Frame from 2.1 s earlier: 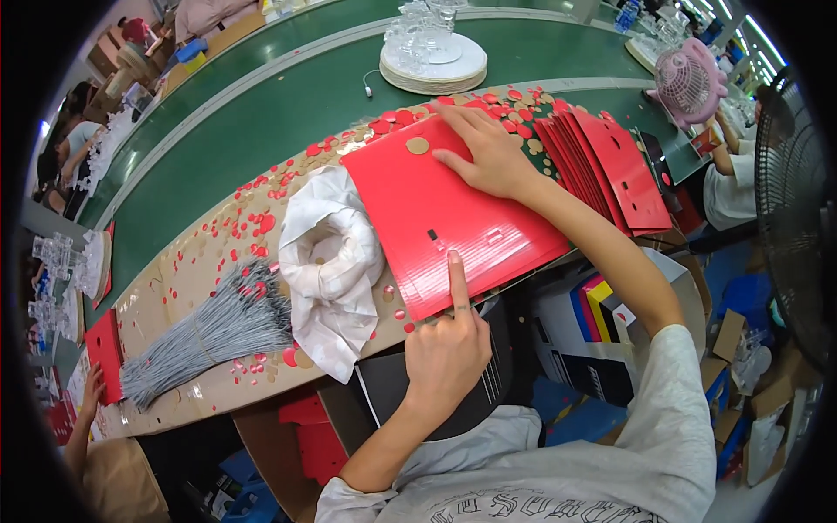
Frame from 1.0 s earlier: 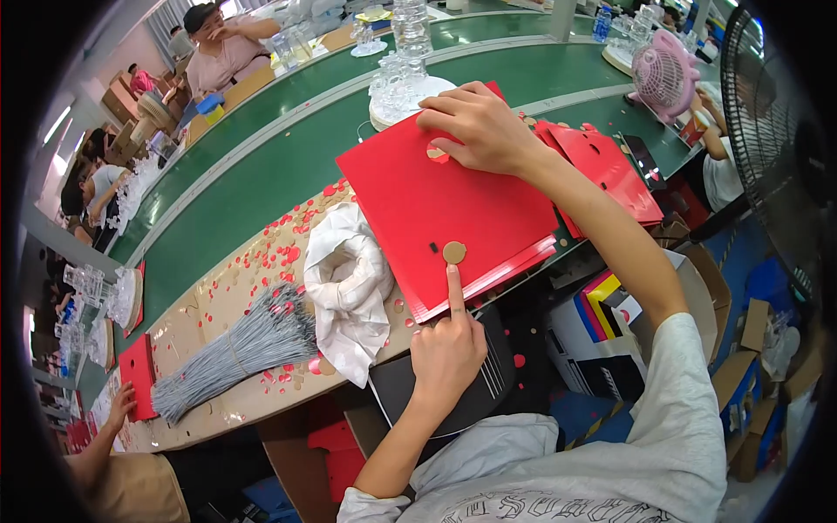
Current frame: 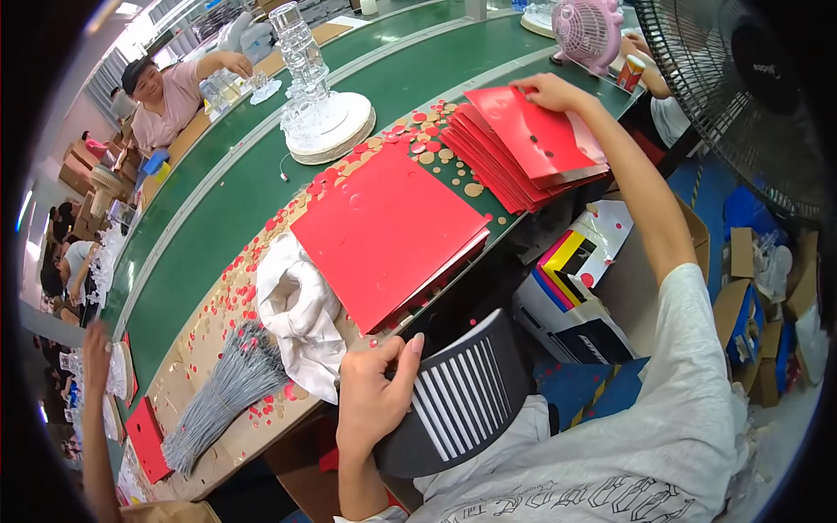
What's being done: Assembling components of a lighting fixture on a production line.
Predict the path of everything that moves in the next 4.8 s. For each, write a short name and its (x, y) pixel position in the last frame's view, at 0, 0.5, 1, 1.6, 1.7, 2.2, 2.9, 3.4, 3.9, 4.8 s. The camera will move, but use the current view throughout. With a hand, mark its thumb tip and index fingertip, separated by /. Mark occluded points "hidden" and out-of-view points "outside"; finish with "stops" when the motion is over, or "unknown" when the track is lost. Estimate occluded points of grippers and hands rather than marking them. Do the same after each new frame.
red cardboard sheet: (539, 131) (509, 148) stops
red cardboard sheet: (390, 233) (390, 233) (390, 233) (390, 233) (390, 233) (390, 233) (390, 233) (390, 233) (390, 236) (400, 141)
black adhesive pad sheet: (455, 399) (424, 371) (424, 361) (430, 362) (430, 361) (407, 388) (388, 392) (391, 389) (391, 386) (430, 393)
small black adhesive pad: hidden hidden hidden hidden (419, 384) (369, 261) (367, 268) (367, 268) (375, 267) (385, 170)
left hand: (413, 340)/(396, 369) (358, 312)/(359, 353) (364, 304)/(374, 347) (376, 299)/(395, 344) (382, 301)/(395, 338) (410, 320)/(382, 284) (405, 318)/(382, 284) (403, 322)/(381, 284) (404, 323)/(382, 285) (397, 346)/(393, 328)
right hand: (524, 96)/(504, 84) (436, 246)/(405, 227) (426, 380)/(414, 377) (434, 383)/(422, 376) (433, 384)/(427, 376) (371, 254)/(372, 249) (367, 220)/(362, 200) (362, 196)/(357, 182) (369, 184)/(350, 163) (400, 67)/(384, 42)

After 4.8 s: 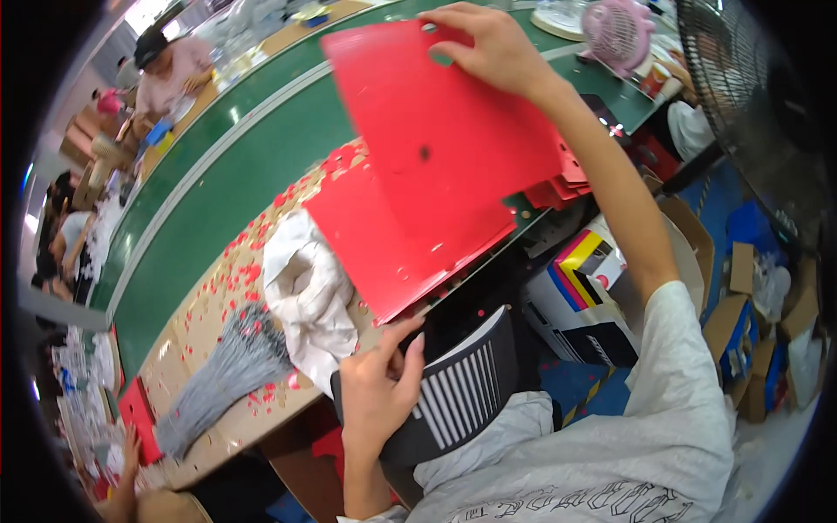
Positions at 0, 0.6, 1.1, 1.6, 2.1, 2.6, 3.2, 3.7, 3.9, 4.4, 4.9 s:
red cardboard sheet: (438, 124) (577, 142) (566, 148) stops
red cardboard sheet: (399, 248) (399, 248) (399, 248) (399, 248) (399, 248) (399, 248) (399, 248) (399, 248) (399, 248) (417, 229) (407, 222)
black adhesive pad sheet: (451, 392) (460, 390) (448, 376) (458, 363) (458, 362) (460, 362) (458, 363) (438, 368) stops
small black adhesive pad: (424, 153) (588, 154) (571, 151) stops
small black adhesive pad: hidden hidden hidden hidden hidden (468, 385) (384, 258) (392, 268) stops
left hand: (420, 341)/(417, 322) (436, 347)/(426, 360) (427, 316)/(416, 349) (437, 319)/(426, 354) (417, 313)/(415, 352) (419, 318)/(413, 321) (427, 316)/(417, 291) (435, 318)/(416, 284) stops
right hand: (444, 47)/(431, 18) (557, 111)/(536, 90) (477, 391)/(455, 381) (466, 393)/(468, 388) (457, 392)/(453, 384) (473, 387)/(475, 377) (389, 251)/(389, 244) (397, 266)/(399, 261) (390, 253)/(373, 227) (392, 161)/(376, 150) (386, 152)/(357, 130)

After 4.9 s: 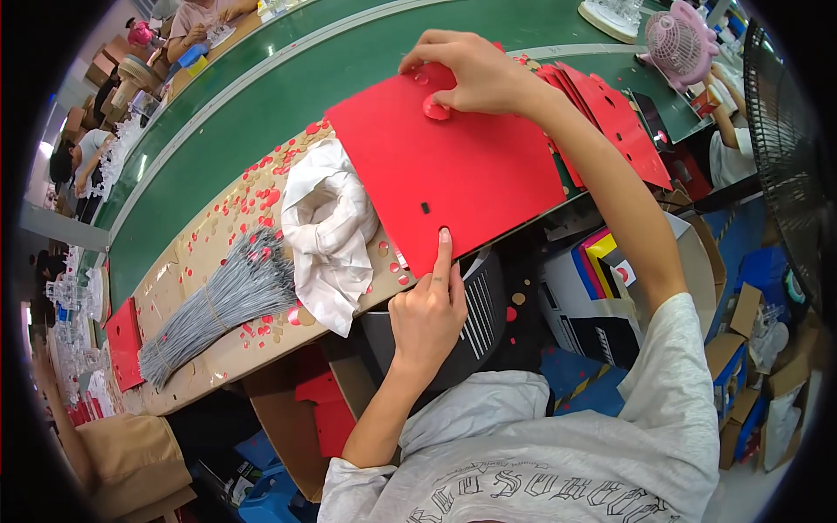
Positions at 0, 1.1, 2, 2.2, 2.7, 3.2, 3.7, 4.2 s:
red cardboard sheet: (447, 163) (623, 108) (606, 128) (612, 126) (614, 122) stops
black adhesive pad sheet: (451, 320) (493, 324) (498, 338) (503, 346) (498, 340) (497, 317) (485, 315) (489, 314)
small black adhesive pad: (425, 208) (620, 117) (610, 151) (611, 132) (615, 126) stops
left hand: (454, 269)/(442, 230) (450, 287)/(449, 256) (450, 287)/(457, 273) (443, 293)/(451, 280) (437, 287)/(448, 275) (442, 268)/(448, 254) (433, 279)/(432, 270) (425, 275)/(426, 267)
right hand: (434, 93)/(409, 65) (620, 78)/(606, 60) (683, 161)/(657, 153) (689, 166)/(661, 151) (682, 150)/(664, 144) (501, 359)/(483, 341) (490, 366)/(483, 356) (487, 364)/(479, 358)

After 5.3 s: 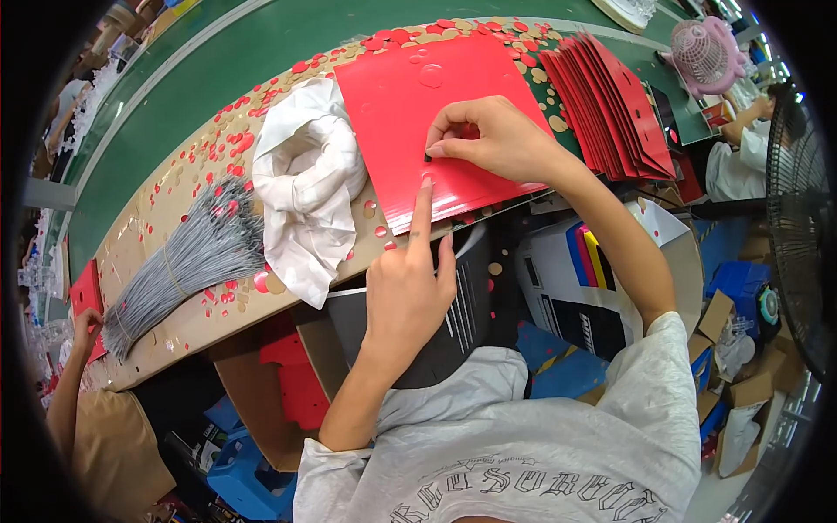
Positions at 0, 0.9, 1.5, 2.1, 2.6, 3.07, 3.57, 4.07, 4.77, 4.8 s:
red cardboard sheet: (442, 128) (442, 128) (442, 128) (442, 128) (442, 128) (442, 128) (442, 128) (433, 136) (579, 7) (616, 21)
black adhesive pad sheet: (425, 314) (400, 314) (436, 302) (443, 291) (451, 287) (451, 286) (445, 295) (432, 300) (464, 357) (464, 360)
small black adhesive pad: (428, 157) (410, 152) (410, 152) (410, 152) (410, 152) (410, 152) (410, 152) (396, 158) outside outside
left hand: (441, 242)/(425, 183) (428, 258)/(419, 183) (417, 256)/(415, 184) (408, 255)/(408, 186) (404, 257)/(410, 186) (404, 259)/(407, 192) (418, 255)/(413, 188) (427, 251)/(414, 182) (413, 299)/(427, 274) (415, 301)/(429, 282)
right hand: (436, 147)/(435, 143) (426, 122)/(423, 96) (418, 117)/(422, 78) (408, 112)/(416, 73) (402, 111)/(411, 69) (405, 109)/(413, 65) (401, 101)/(412, 59) (415, 65)/(411, 39) outside outside

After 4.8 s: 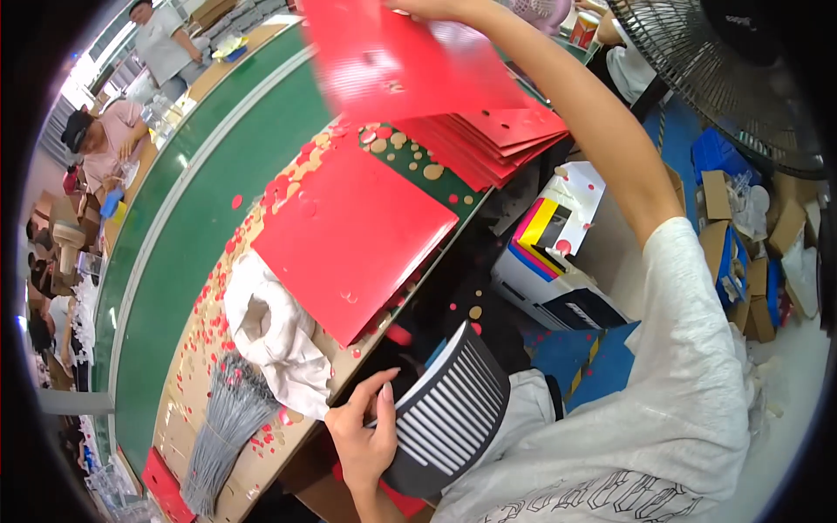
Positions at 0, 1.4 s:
red cardboard sheet: (405, 55) (508, 138)
black adhesive pad sheet: (445, 412) (228, 296)
small black adhesive pad: (368, 58) (526, 159)
left hand: (382, 388)/(384, 369) (201, 336)/(198, 341)
right hand: (377, 14)/(368, 4) (440, 41)/(445, 32)

